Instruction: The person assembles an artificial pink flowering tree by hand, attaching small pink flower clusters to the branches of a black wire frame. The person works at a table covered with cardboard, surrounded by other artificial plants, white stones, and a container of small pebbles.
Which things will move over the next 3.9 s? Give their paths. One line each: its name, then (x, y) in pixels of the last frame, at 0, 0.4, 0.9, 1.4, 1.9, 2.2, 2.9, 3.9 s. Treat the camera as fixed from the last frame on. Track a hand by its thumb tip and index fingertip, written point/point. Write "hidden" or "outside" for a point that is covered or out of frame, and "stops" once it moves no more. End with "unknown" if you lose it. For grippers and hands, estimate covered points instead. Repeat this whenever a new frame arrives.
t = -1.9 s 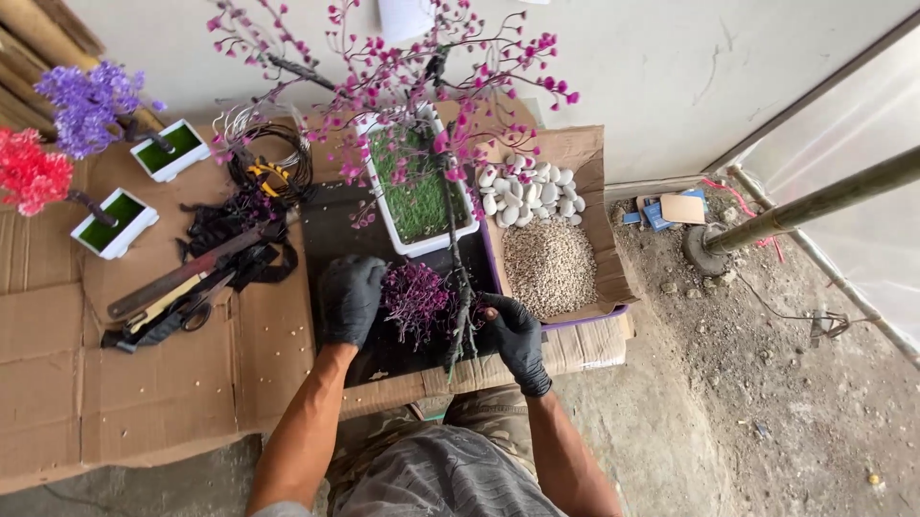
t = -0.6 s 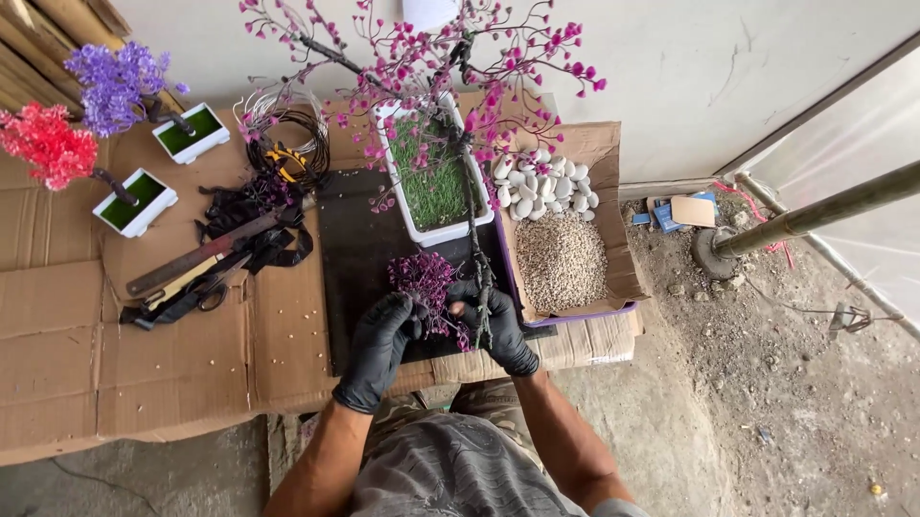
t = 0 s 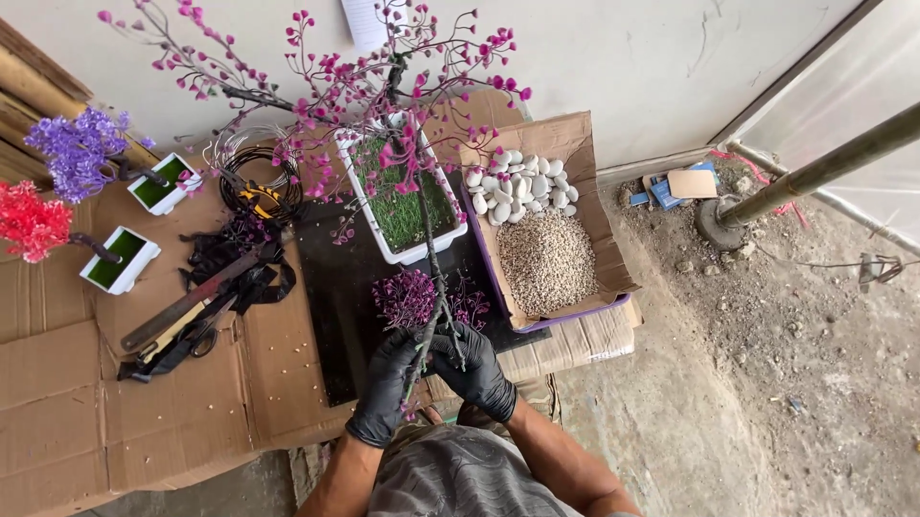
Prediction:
small pink flower sprig: (413, 402) (466, 334) (471, 209) (483, 198) (496, 214) (522, 246) (504, 301) (493, 328)
left hand: (417, 339)/(421, 336) (424, 336)/(431, 325) (401, 248)/(369, 229) (387, 240)/(371, 220) (385, 237)/(381, 221) (381, 277)/(378, 259) (435, 315)/(436, 306) (441, 318)/(445, 315)
right hand: (434, 351)/(427, 341) (453, 331)/(457, 321) (465, 220)/(469, 224) (468, 222)/(472, 232) (475, 246)/(477, 249) (491, 272)/(490, 270) (447, 303)/(450, 294) (443, 321)/(451, 308)

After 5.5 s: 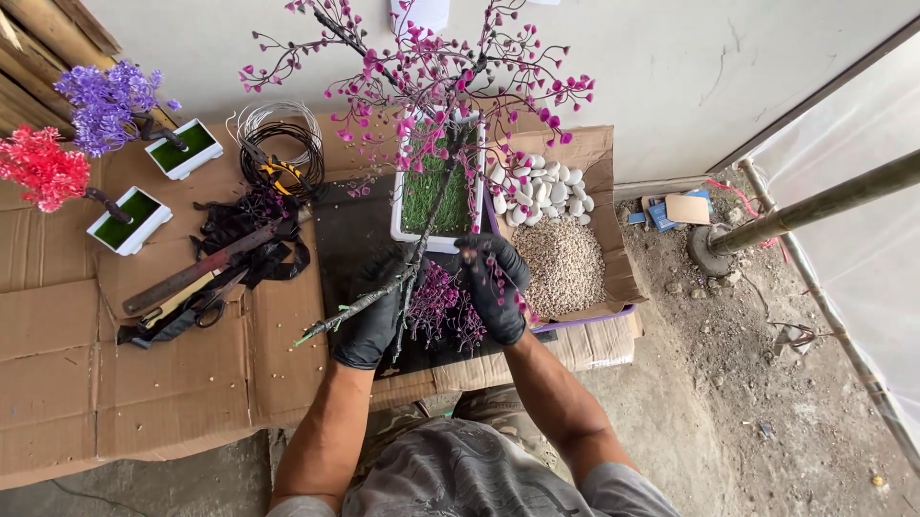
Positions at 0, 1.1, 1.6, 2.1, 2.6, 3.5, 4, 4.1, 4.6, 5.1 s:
small pink flower sprig: (505, 284) (493, 241) (491, 240) (485, 242) (473, 246) (472, 246) (466, 243) (468, 243) (475, 241) (466, 245)
left hand: (418, 258)/(426, 254) (407, 258)/(417, 243) (408, 258)/(418, 239) (409, 259)/(419, 238) (409, 261)/(419, 236) (419, 264)/(420, 236) (411, 254)/(425, 235) (414, 255)/(425, 234) (403, 251)/(423, 236) (400, 246)/(424, 238)
right hand: (462, 252)/(471, 238) (449, 200)/(464, 193) (450, 203)/(464, 195) (447, 203)/(463, 197) (450, 196)/(453, 193) (446, 194)/(446, 191) (444, 186)/(442, 184) (445, 187)/(442, 183) (454, 189)/(451, 186) (452, 192)/(445, 190)

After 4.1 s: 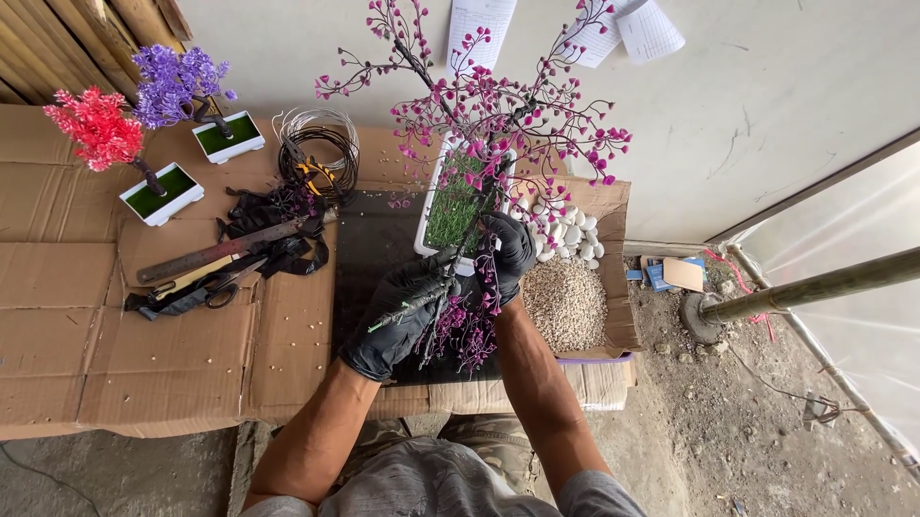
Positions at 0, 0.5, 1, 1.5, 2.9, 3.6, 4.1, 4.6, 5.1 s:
left hand: (438, 270)/(451, 253) (430, 265)/(450, 254) (426, 260)/(449, 257) (427, 270)/(446, 256) (398, 270)/(397, 259) (427, 227)/(420, 216) (434, 256)/(440, 253) (413, 231)/(410, 226) (431, 147)/(428, 138)
right hand: (478, 212)/(477, 208) (486, 215)/(484, 212) (484, 218)/(478, 215) (487, 218)/(479, 216) (502, 299)/(502, 289) (512, 305)/(514, 298) (516, 230)/(523, 221) (494, 233)/(506, 228) (468, 265)/(464, 265)

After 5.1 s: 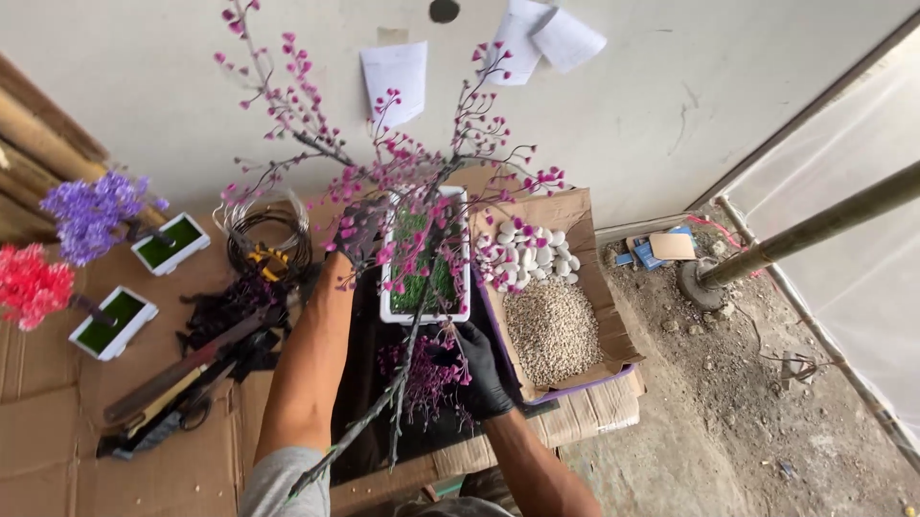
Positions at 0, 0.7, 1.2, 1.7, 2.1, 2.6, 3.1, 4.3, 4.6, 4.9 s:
pink flowering tree in white planter: (425, 230) (436, 229) (413, 245) (404, 266) (405, 268) (402, 268) (398, 277) stops
left hand: (378, 210)/(373, 201) (370, 215)/(355, 211) (345, 256)/(325, 259) (342, 316)/(328, 322) (360, 328)/(346, 330) (370, 339)/(356, 337) (361, 347)/(351, 344) (406, 396)/(398, 391) (387, 393)/(381, 390) (391, 403)/(386, 399)
right hand: (442, 327)/(439, 325) (482, 288)/(485, 287) (477, 251)/(478, 256) (470, 258)/(471, 252) (473, 261)/(473, 255) (467, 262)/(469, 250) (521, 367)/(519, 365) (440, 341)/(444, 335) (478, 369)/(473, 365) (487, 386)/(482, 376)

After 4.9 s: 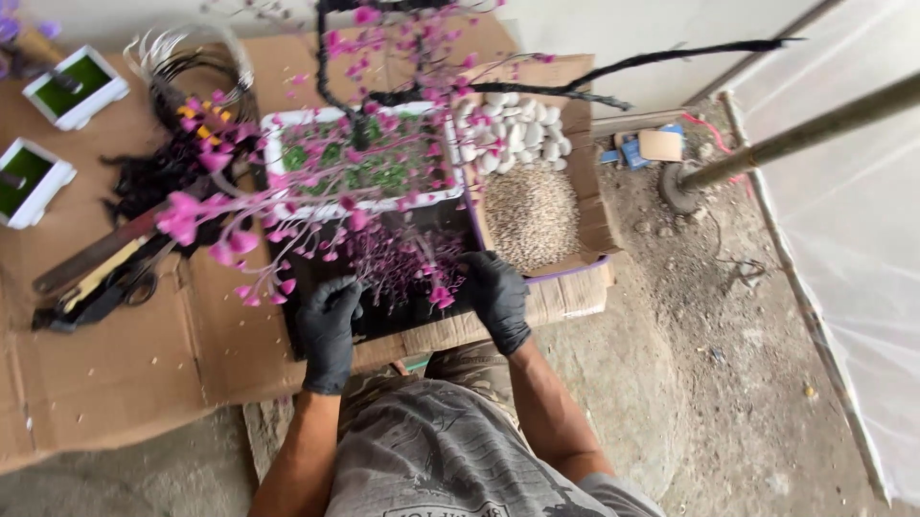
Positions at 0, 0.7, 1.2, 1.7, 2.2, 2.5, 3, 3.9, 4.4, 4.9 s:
small pink flower sprig: (371, 261) (408, 254) (425, 267) (445, 272) (486, 248) (500, 242) (394, 263) (345, 273) (353, 272) (388, 266)
left hand: (358, 282)/(353, 278) (416, 277)/(408, 271) (434, 304)/(426, 294) (437, 312)/(435, 307) (462, 283)/(455, 280) (464, 280)/(469, 283) (401, 295)/(405, 298) (329, 331)/(341, 326) (340, 319)/(348, 315) (374, 292)/(371, 292)
right hand: (461, 269)/(456, 258) (421, 283)/(422, 274) (440, 281)/(440, 282) (444, 296)/(445, 293) (467, 299)/(471, 277) (478, 300)/(480, 282) (488, 298)/(485, 291) (380, 313)/(377, 289) (450, 250)/(450, 248) (471, 284)/(471, 279)

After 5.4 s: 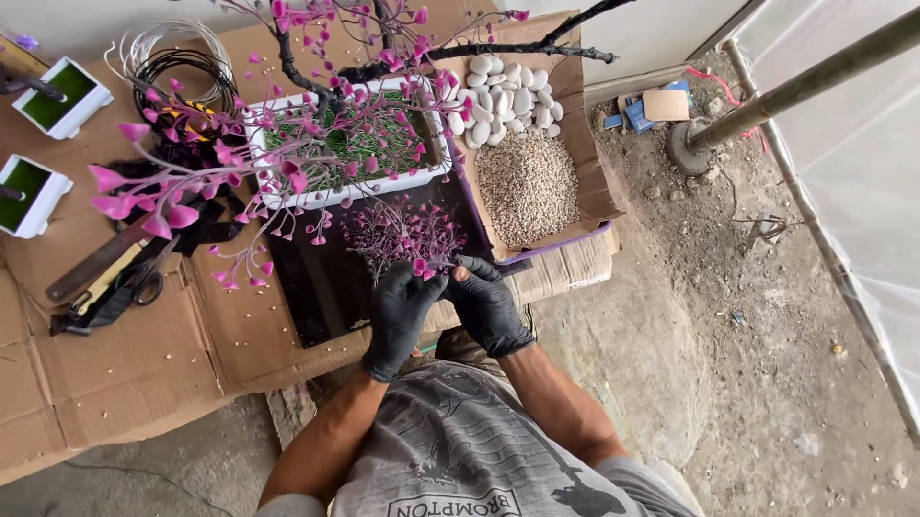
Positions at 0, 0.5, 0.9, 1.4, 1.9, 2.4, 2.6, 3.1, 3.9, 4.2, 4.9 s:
small pink flower sprig: (410, 240) (438, 240) (452, 249) (476, 243) (533, 238) (574, 251) (626, 214) (688, 69) (659, 59) (668, 56) (671, 50)
left hand: (446, 276)/(435, 271) (459, 248)/(448, 266) (469, 260)/(457, 261) (485, 265)/(467, 265) (515, 261)/(505, 265) (560, 255)/(546, 239) (548, 205)/(543, 189) (601, 68)/(590, 59) (603, 47)/(598, 39) (604, 52)/(600, 43) (610, 55)/(611, 48)
right hand: (453, 265)/(453, 258) (475, 271)/(467, 270) (471, 290)/(463, 291) (458, 286)/(465, 282) (485, 267)/(489, 268) (522, 244)/(525, 249) (568, 212)/(566, 221) (627, 76)/(619, 78) (609, 54)/(599, 57) stops

